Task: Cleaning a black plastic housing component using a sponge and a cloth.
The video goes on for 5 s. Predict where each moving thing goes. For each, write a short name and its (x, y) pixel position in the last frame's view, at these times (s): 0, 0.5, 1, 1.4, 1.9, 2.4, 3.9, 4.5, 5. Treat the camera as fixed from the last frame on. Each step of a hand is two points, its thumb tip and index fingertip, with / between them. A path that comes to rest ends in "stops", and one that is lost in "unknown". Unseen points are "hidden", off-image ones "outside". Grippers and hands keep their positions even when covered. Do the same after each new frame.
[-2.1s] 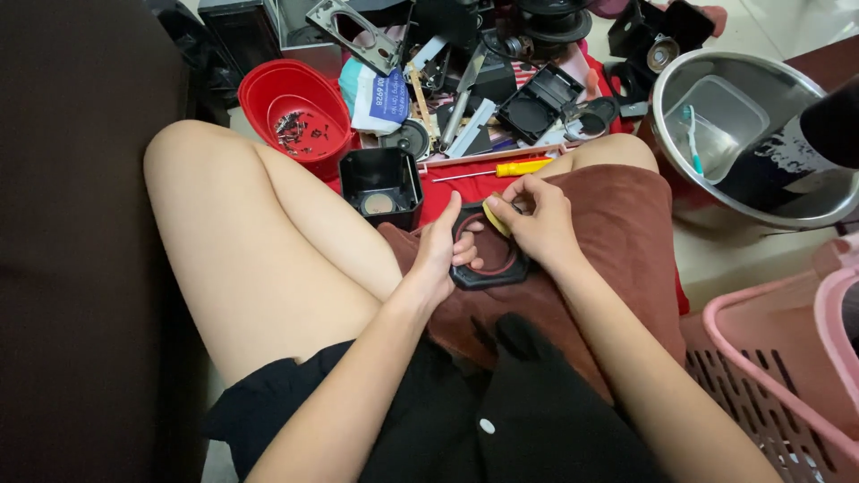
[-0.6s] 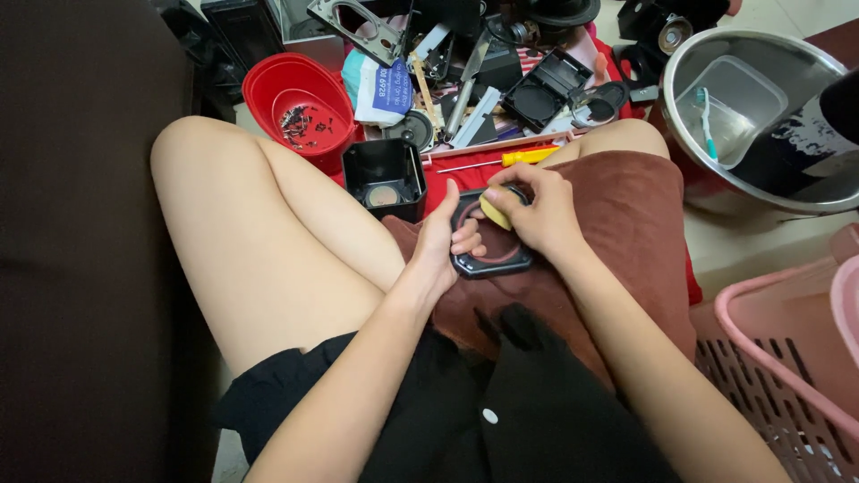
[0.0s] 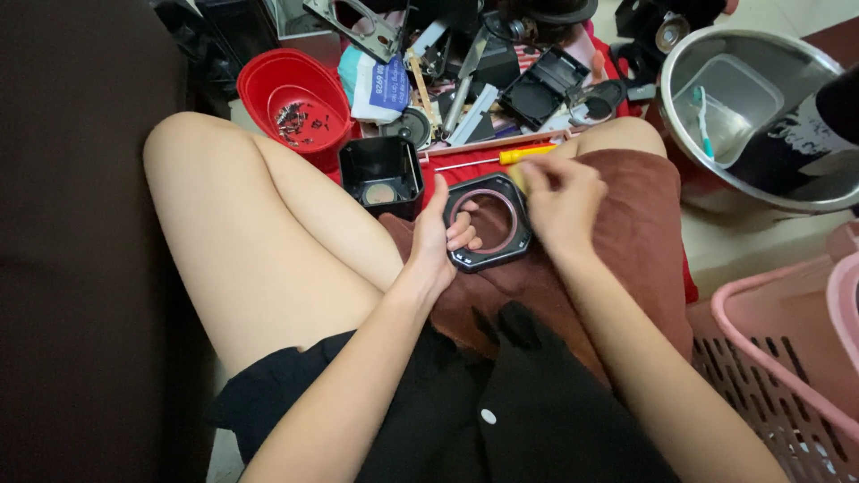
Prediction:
black plastic housing frame with round hole: (486, 223) (489, 227) (496, 241) (494, 243) (479, 220) (451, 197) (509, 188) (470, 198) (476, 203)
small yellow sponge: (518, 178) (514, 189) (503, 190) (495, 193) (505, 173) (490, 193) (552, 153) (463, 219) (478, 208)
left hand: (429, 175)/(473, 206) (435, 171)/(477, 208) (441, 170)/(491, 221) (438, 169)/(487, 222) (428, 168)/(468, 202) (381, 172)/(433, 188) (477, 175)/(484, 192) (453, 168)/(487, 176) (488, 181)/(488, 189)
right hand: (528, 170)/(525, 159) (498, 179)/(503, 168) (491, 178)/(493, 200) (475, 186)/(486, 203) (498, 158)/(491, 187) (479, 178)/(479, 180) (569, 129)/(538, 141) (454, 208)/(448, 204) (467, 196)/(471, 194)

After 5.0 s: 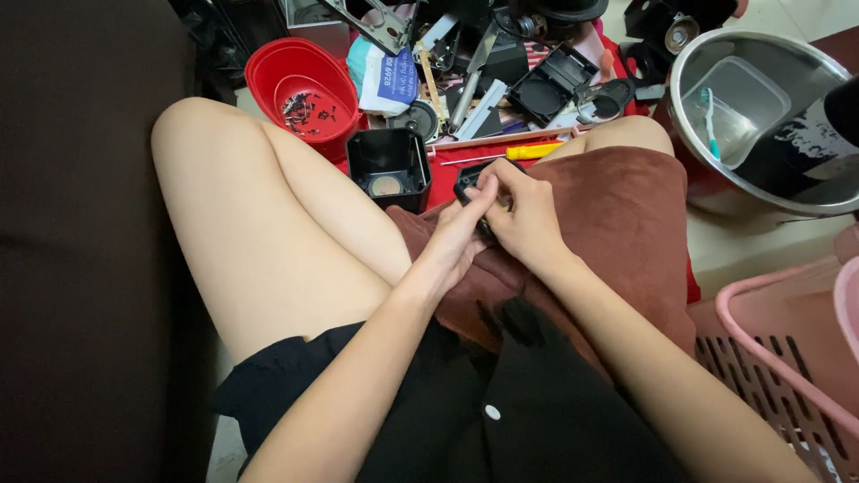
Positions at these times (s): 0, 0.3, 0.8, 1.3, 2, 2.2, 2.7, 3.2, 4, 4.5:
black plastic housing frame with round hole: (483, 199) (487, 198) (498, 202) (503, 201) (501, 187) (491, 177) (483, 180) (530, 105) (676, 55) (656, 78)
small yellow sponge: (485, 203) (493, 197) (506, 188) (524, 171) (544, 162) (543, 159) (559, 161) (596, 164) hidden hidden
left hand: (497, 176)/(495, 185) (494, 173)/(496, 188) (493, 175)/(501, 185) (471, 183)/(490, 193) (489, 188)/(487, 176) (474, 182)/(471, 171) (461, 175)/(464, 179) (504, 101)/(508, 109) (658, 42)/(661, 49) (670, 79)/(654, 77)
right hand: (475, 190)/(479, 189) (475, 189)/(481, 186) (495, 177)/(504, 179) (527, 155)/(540, 162) (543, 151)/(550, 150) (530, 158)/(540, 153) (568, 145)/(578, 147) (611, 147)/(619, 152) (573, 165)/(581, 162) (566, 160)/(574, 159)

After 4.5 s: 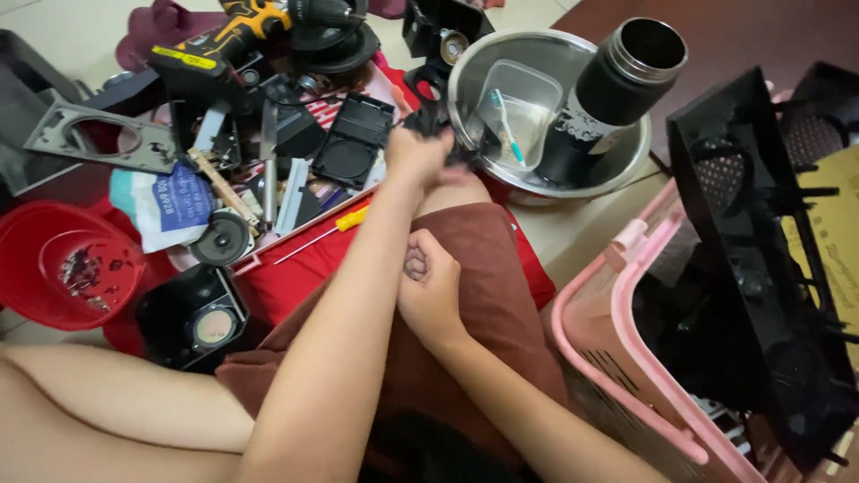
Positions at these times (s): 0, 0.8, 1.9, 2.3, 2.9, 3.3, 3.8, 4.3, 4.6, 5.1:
black plastic housing frame with round hole: (446, 130) (393, 153) (312, 225) (490, 115) (395, 148) (388, 150) (309, 211) (328, 271) (345, 275) (373, 267)
brown cloth: (436, 356) (436, 356) (436, 356) (436, 356) (436, 356) (436, 356) (436, 356) (436, 356) (439, 329) (440, 328)
black speaker box with driver inside: (193, 318) (193, 318) (193, 318) (193, 318) (182, 341) (195, 344) (116, 360) stops
left hand: (457, 131)/(445, 127) (370, 171)/(378, 187) (246, 245)/(277, 249) (65, 346)/(71, 345) (154, 352)/(139, 347) (163, 352)/(149, 340) (212, 236)/(298, 251) (243, 225)/(321, 226) (252, 249)/(341, 218) (292, 235)/(364, 221)
right hand: (389, 257)/(395, 255) (377, 247)/(374, 241) (338, 237)/(335, 240) (500, 130)/(477, 134) (402, 174)/(404, 161) (395, 178)/(397, 166) (320, 254)/(323, 237) (399, 267)/(451, 203) (469, 219)/(504, 235) (490, 203)/(498, 196)

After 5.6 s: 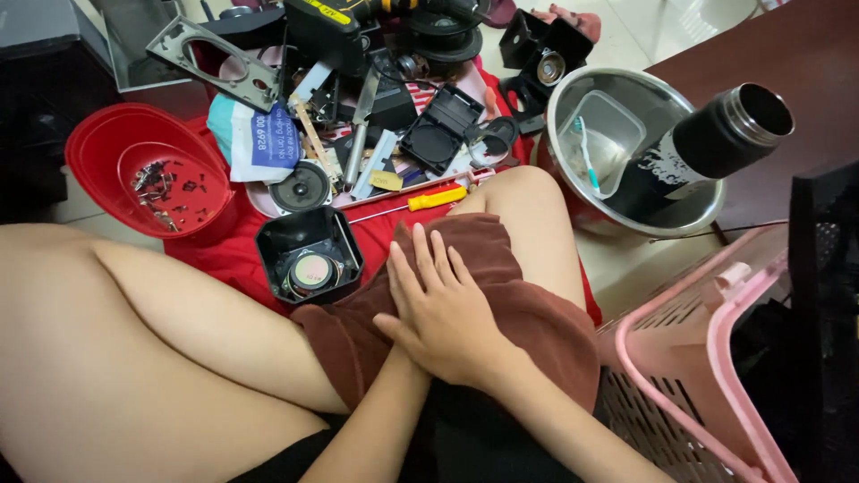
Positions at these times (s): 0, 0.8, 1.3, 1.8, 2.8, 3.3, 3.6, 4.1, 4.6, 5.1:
black plastic housing frame with round hole: hidden hidden (431, 262) (445, 264) (454, 264) (460, 263) (463, 263) (465, 263) (463, 267) (472, 260)
brown cloth: (497, 302) (498, 296) (495, 309) (476, 330) (478, 328) (460, 328) (466, 330) (464, 326) (470, 328) (472, 326)
left hand: (381, 302)/(392, 244) (408, 228)/(458, 220) (404, 229)/(439, 225) (400, 214)/(457, 222) (430, 241)/(473, 232) (416, 235)/(464, 231) (445, 241)/(469, 240) (449, 249)/(461, 241) (451, 250)/(463, 242) (450, 248)/(468, 249)
right hand: (389, 291)/(408, 233) (408, 287)/(395, 240) (415, 292)/(430, 227) (471, 274)/(468, 232) (480, 238)/(470, 218) (431, 256)/(435, 214) (473, 225)/(477, 208) (467, 225)/(477, 225) (458, 238)/(461, 233) (497, 222)/(497, 222)

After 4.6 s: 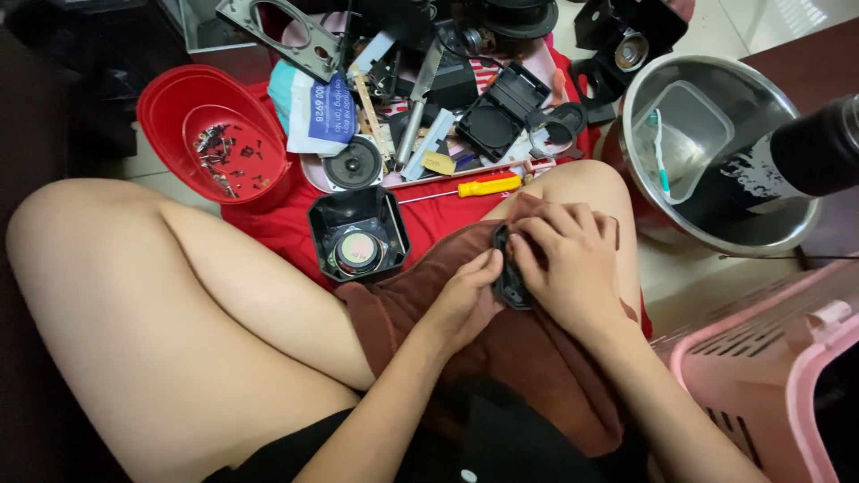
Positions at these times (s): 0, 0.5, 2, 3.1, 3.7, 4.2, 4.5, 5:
black plastic housing frame with round hole: (511, 267) (522, 260) (516, 216) hidden (507, 244) (517, 245) (505, 229) (520, 210)
brown cloth: (517, 335) (520, 334) (506, 329) (508, 334) (512, 329) (520, 333) (511, 332) (501, 327)
left hand: (501, 248)/(513, 239) (499, 245)/(518, 248) (480, 236)/(492, 223) (485, 239)/(499, 227) (489, 235)/(506, 226) (489, 243)/(515, 245) (482, 238)/(499, 227) (487, 252)/(501, 230)
right hand: (512, 238)/(515, 233) (557, 225)/(557, 225) (487, 241)/(506, 234) (498, 212)/(492, 199) (528, 206)/(522, 202) (575, 219)/(577, 222) (522, 242)/(505, 221) (506, 277)/(505, 259)

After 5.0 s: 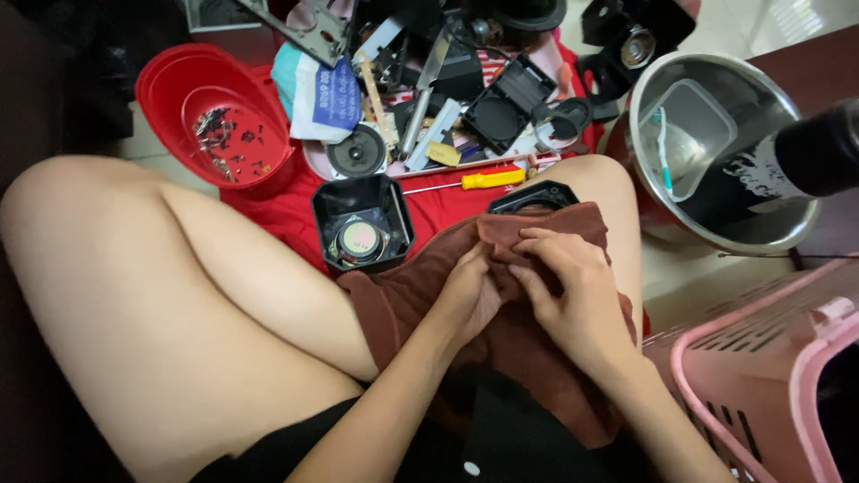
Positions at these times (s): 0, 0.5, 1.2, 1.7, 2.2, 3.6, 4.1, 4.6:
black plastic housing frame with round hole: (532, 205) (537, 227) (540, 257) (533, 256) (534, 254) (528, 251) (530, 251) (524, 268)
brown cloth: (510, 322) (528, 327) (560, 328) (532, 334) (555, 333) (536, 337) stops
left hand: (496, 247)/(511, 225) (499, 230)/(516, 221) (489, 224)/(515, 247) (480, 220)/(514, 247) (490, 222)/(519, 245) (503, 226)/(518, 240) (509, 228)/(510, 234) (510, 253)/(514, 222)
right hand: (519, 272)/(519, 254) (556, 269)/(557, 259) (698, 228)/(707, 211) (595, 255)/(630, 233) (682, 286)/(695, 271) (548, 208)/(545, 209) (552, 206)/(546, 205) (554, 186)/(498, 204)

